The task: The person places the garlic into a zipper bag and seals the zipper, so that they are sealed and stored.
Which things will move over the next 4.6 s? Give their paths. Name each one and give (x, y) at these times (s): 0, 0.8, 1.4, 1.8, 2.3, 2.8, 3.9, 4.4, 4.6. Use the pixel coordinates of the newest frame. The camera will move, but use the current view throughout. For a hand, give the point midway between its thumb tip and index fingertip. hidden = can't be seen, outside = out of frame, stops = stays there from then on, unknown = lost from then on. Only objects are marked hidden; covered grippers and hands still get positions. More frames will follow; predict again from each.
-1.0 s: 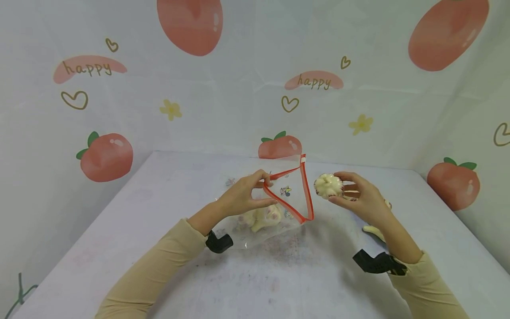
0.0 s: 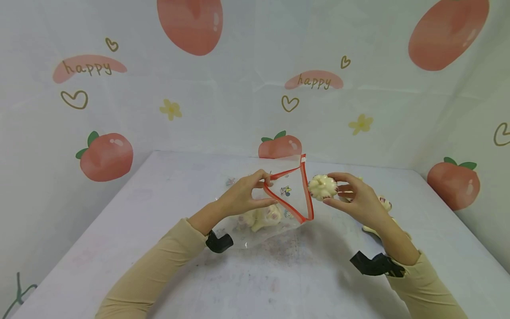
garlic bulb: (323, 187) (317, 189) (310, 193) (305, 196) (300, 198) (297, 199) (292, 200) stops
right hand: (325, 189) (320, 191) (312, 194) (307, 197) (301, 200) (299, 201) (294, 202) (292, 203) (290, 204)

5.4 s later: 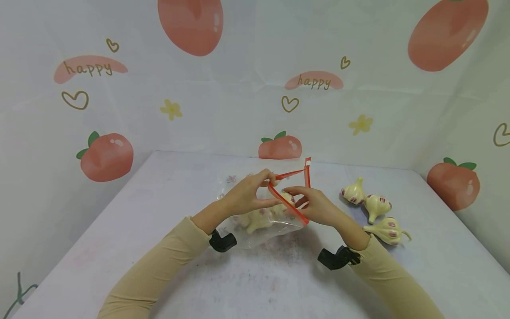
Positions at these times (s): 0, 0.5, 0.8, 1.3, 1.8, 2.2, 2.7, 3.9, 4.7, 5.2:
right hand: (284, 203) (282, 203) (287, 199) (301, 195) (315, 194) (324, 196) (337, 197) (375, 204) (382, 219) (383, 224)

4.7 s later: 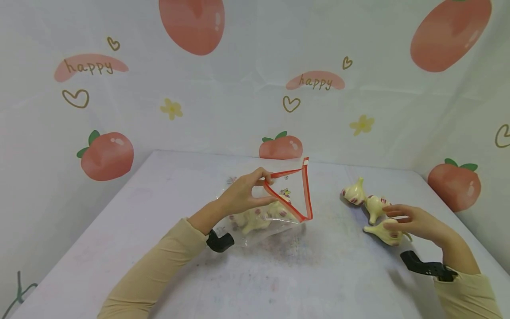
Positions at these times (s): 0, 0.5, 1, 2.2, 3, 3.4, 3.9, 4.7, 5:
garlic bulb: (389, 231) (389, 232) (388, 229) (370, 215) (355, 208) (350, 206) (344, 204) (332, 203) (326, 202)
right hand: (383, 220) (384, 225) (385, 224) (366, 210) (352, 202) (346, 200) (339, 198) (325, 198) (320, 197)

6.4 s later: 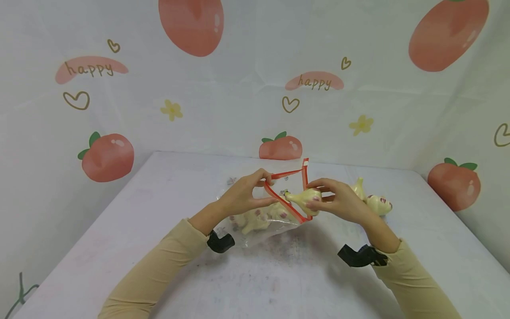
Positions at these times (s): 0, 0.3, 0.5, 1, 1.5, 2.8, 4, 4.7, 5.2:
garlic bulb: (278, 212) (278, 212) (278, 212) (276, 211) (272, 212) (264, 215) stops
garlic bulb: (310, 201) (308, 202) (307, 202) (302, 204) (297, 205) (285, 207) (280, 211) stops
right hand: (306, 198) (304, 198) (303, 199) (299, 202) (295, 203) (281, 204) (293, 198) (316, 191) (347, 186)

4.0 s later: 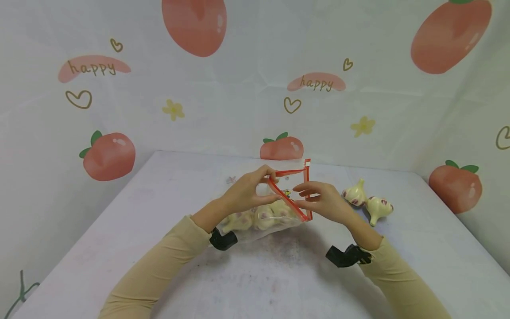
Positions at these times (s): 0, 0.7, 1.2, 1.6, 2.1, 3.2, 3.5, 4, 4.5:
garlic bulb: (379, 208) (379, 208) (379, 208) (379, 208) (379, 208) (379, 208) (379, 207) (383, 203) (381, 196)
right hand: (294, 198) (317, 192) (348, 187) (373, 186) (382, 192) (379, 202) (381, 202) (385, 198) (382, 190)

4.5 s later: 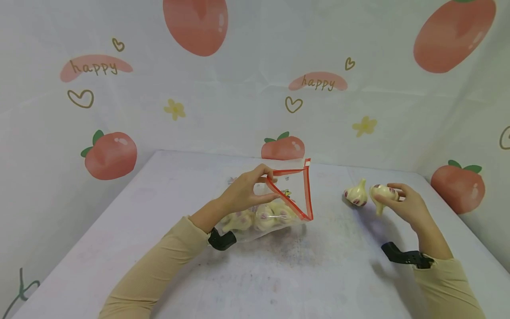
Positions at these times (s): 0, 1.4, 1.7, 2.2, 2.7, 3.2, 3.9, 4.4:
garlic bulb: (383, 196) (362, 187) (357, 187) (349, 186) (343, 185) (337, 186) (325, 187) (317, 189)
right hand: (384, 190) (360, 184) (354, 184) (346, 183) (340, 183) (333, 185) (322, 186) (314, 187)

